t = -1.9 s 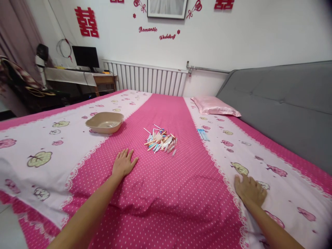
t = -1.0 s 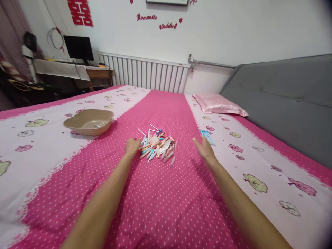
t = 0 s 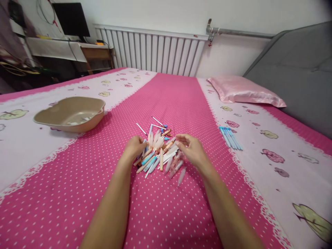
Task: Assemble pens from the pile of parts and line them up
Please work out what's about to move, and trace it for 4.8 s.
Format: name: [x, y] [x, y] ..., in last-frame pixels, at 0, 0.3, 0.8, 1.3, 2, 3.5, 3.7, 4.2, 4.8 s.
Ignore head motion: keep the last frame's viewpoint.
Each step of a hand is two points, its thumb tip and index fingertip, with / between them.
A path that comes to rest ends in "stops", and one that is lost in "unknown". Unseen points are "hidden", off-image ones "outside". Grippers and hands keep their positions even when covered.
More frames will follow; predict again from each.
translucent pale blue pen barrel: [144, 150] [142, 149] [147, 145] [155, 159] [156, 160] [104, 125] [105, 125] [107, 125] [113, 125]
white pen refill: hidden hidden [166, 148] [180, 133] [196, 126] hidden hidden hidden hidden
white pen refill: [141, 129] [141, 129] [141, 129] [141, 129] [141, 129] [141, 129] [142, 128] [151, 135] hidden
white pen refill: [158, 121] [158, 121] [158, 121] [158, 121] [158, 121] [158, 121] [148, 128] [164, 134] hidden
left hand: [147, 144]/[143, 146] [144, 143]/[142, 144] [158, 135]/[153, 132] [173, 138]/[170, 135] [175, 141]/[176, 139] [105, 124]/[110, 123] [107, 124]/[112, 123] [109, 123]/[113, 122] [115, 124]/[119, 123]
right hand: [176, 143]/[175, 137] [170, 146]/[168, 140] [170, 137]/[168, 132] [184, 128]/[180, 126] [204, 121]/[208, 113] [140, 125]/[149, 121] [141, 133]/[144, 127] [156, 135]/[156, 136] [147, 149]/[140, 148]

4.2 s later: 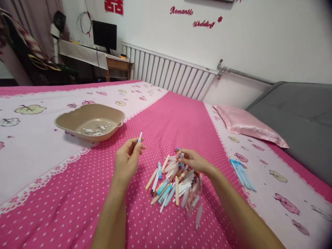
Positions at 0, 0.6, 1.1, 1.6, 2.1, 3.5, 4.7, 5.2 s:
translucent pale blue pen barrel: [139, 143] [144, 144] [163, 169] [203, 182] [202, 183] [202, 182] [207, 184] [209, 184]
blue pen upper section: [160, 171] [160, 171] [186, 175] [259, 169] [242, 172] [227, 173] stops
left hand: [142, 143]/[143, 140] [148, 145]/[148, 142] [172, 150]/[171, 148] [215, 183]/[214, 182] [213, 182]/[212, 181] [212, 182]/[210, 173] [214, 182]/[205, 179] [217, 184]/[207, 181]
right hand: [178, 159]/[177, 160] [168, 173]/[160, 171] [177, 172]/[171, 168] [252, 166]/[246, 156] [234, 168]/[229, 159] [221, 171]/[217, 160] [219, 175]/[213, 163] [217, 174]/[213, 163]

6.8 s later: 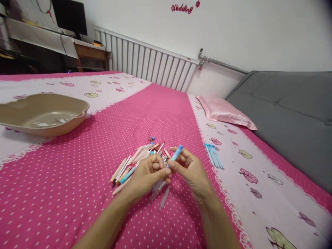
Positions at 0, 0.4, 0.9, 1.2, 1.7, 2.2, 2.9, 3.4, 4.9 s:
translucent pale blue pen barrel: [165, 169] [165, 169] [167, 173] [166, 172] [168, 172] [168, 170] [133, 154] [130, 155] [156, 162]
blue pen upper section: [176, 154] [175, 155] [176, 153] [174, 152] [176, 154] [174, 154] [131, 131] [126, 131] [162, 146]
small blue pen topper: hidden hidden hidden hidden hidden hidden hidden [152, 144] [179, 164]
small blue pen topper: hidden hidden hidden hidden hidden hidden hidden [151, 145] [176, 171]
left hand: [174, 169]/[161, 168] [173, 169]/[160, 168] [174, 174]/[166, 171] [172, 172]/[164, 170] [174, 177]/[163, 174] [171, 176]/[166, 175] [139, 148]/[132, 147] [135, 147]/[128, 147] [162, 163]/[158, 152]
right hand: [170, 161]/[170, 149] [173, 161]/[170, 146] [170, 161]/[171, 150] [173, 157]/[170, 147] [170, 162]/[170, 151] [168, 161]/[168, 152] [164, 154]/[160, 147] [153, 148]/[146, 145] [187, 164]/[182, 156]

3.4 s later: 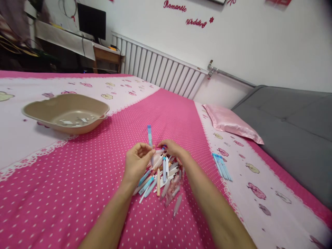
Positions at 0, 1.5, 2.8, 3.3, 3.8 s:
translucent pale blue pen barrel: [152, 158] [176, 167] [179, 176] stops
blue pen upper section: [150, 135] [182, 152] [192, 165] stops
small blue pen topper: [164, 149] [191, 170] [209, 157] [203, 159] [203, 158]
small blue pen topper: [165, 149] [192, 178] stops
left hand: [157, 151]/[150, 150] [181, 168]/[177, 157] [183, 178]/[188, 172] [182, 179]/[188, 171] [185, 179]/[191, 170]
right hand: [165, 152]/[158, 149] [198, 171]/[193, 163] [210, 160]/[210, 154] [204, 161]/[205, 156] [204, 160]/[204, 156]

